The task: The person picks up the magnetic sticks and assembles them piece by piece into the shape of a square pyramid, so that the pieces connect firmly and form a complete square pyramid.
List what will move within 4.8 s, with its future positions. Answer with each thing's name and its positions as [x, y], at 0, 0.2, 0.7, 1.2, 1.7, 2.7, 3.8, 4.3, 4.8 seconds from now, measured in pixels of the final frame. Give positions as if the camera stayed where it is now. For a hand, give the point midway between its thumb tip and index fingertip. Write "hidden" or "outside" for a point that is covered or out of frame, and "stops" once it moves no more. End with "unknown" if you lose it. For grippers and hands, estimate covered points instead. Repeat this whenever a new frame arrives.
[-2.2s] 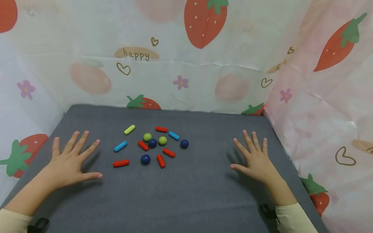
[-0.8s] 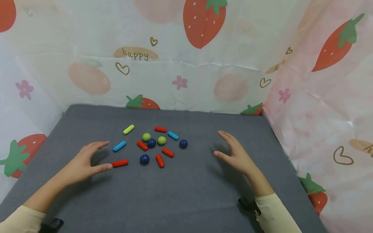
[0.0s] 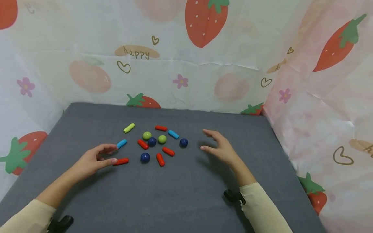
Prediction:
dark blue magnetic ball: [184, 142] [184, 142] [184, 142] [184, 142] [184, 142] [184, 142] [188, 141] [201, 146] [205, 148]
red magnetic stick: [121, 161] [121, 161] [121, 161] [121, 161] [120, 161] [128, 147] [171, 143] [186, 146] [193, 146]
left hand: [120, 150] [121, 153] [123, 157] [124, 158] [124, 158] [130, 148] [170, 142] [184, 145] [191, 144]
right hand: [199, 137] [195, 137] [186, 136] [183, 138] [181, 139] [181, 140] [184, 139] [196, 143] [201, 145]

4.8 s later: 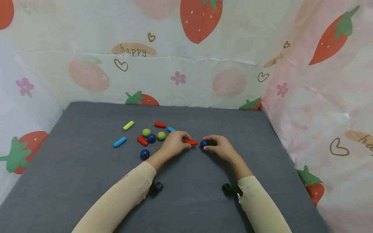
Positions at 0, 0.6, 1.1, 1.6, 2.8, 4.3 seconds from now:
dark blue magnetic ball: [145, 154] [145, 154] [145, 154] hidden [145, 154] [163, 141]
left hand: [190, 141] [192, 141] [189, 140] [169, 137] [148, 151] [164, 139]

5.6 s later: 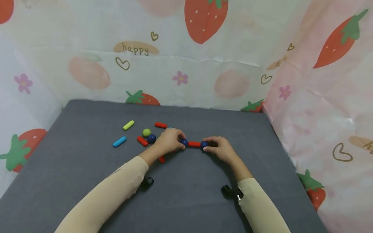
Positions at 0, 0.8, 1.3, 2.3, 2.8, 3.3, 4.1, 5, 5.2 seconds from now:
dark blue magnetic ball: [205, 145] [205, 148] [205, 150] [205, 157] [208, 156] [205, 159] stops
red magnetic stick: [195, 144] [195, 145] [194, 147] [198, 148] [201, 148] stops
dark blue magnetic ball: [184, 142] [184, 143] [185, 143] [192, 142] [194, 141] [196, 141] [198, 140] stops
red magnetic stick: [161, 158] [161, 158] [161, 158] [161, 158] [161, 158] [161, 158] [161, 158] [180, 139] [184, 137]
left hand: [184, 141] [184, 142] [185, 142] [170, 141] [159, 147] [159, 150] [160, 154] [177, 138] [181, 137]
right hand: [200, 142] [195, 139] [189, 143] [195, 145] [197, 145] stops

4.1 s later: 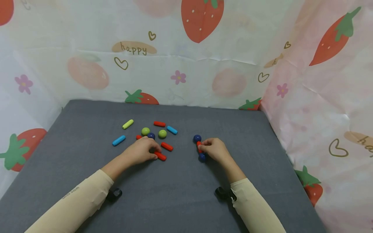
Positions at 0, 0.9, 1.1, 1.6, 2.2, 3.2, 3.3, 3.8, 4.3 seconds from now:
red magnetic stick: [160, 156] [179, 137] [183, 135] [187, 136] [190, 138] stops
left hand: [159, 153] [176, 137] [180, 135] [184, 135] [186, 136] [187, 137] [187, 136] [187, 137] [181, 136]
right hand: [197, 145] [197, 144] [198, 144] [198, 144] [198, 144] [198, 134] stops

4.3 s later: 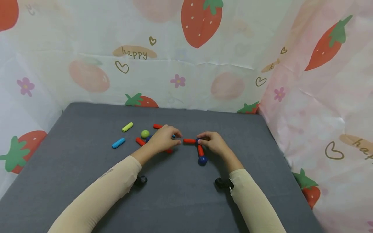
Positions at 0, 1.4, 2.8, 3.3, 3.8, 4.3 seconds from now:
dark blue magnetic ball: [149, 139] [150, 139] [177, 138] [180, 141] stops
left hand: [180, 138] [153, 138] [177, 136] [181, 139] stops

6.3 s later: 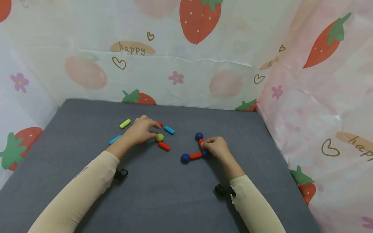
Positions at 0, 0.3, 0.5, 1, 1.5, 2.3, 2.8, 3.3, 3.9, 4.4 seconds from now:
red magnetic stick: [164, 146] [164, 146] [164, 146] [164, 146] [164, 146] [165, 146] [167, 143] [167, 141] [173, 136] [181, 132]
lime green magnetic ball: [160, 137] [160, 137] [160, 137] [160, 137] [160, 137] [160, 139] hidden hidden [165, 141] [172, 145]
left hand: [160, 132] [160, 134] [159, 135] [160, 136] [162, 138] [165, 145] [167, 143] [167, 142] [172, 136] [179, 133]

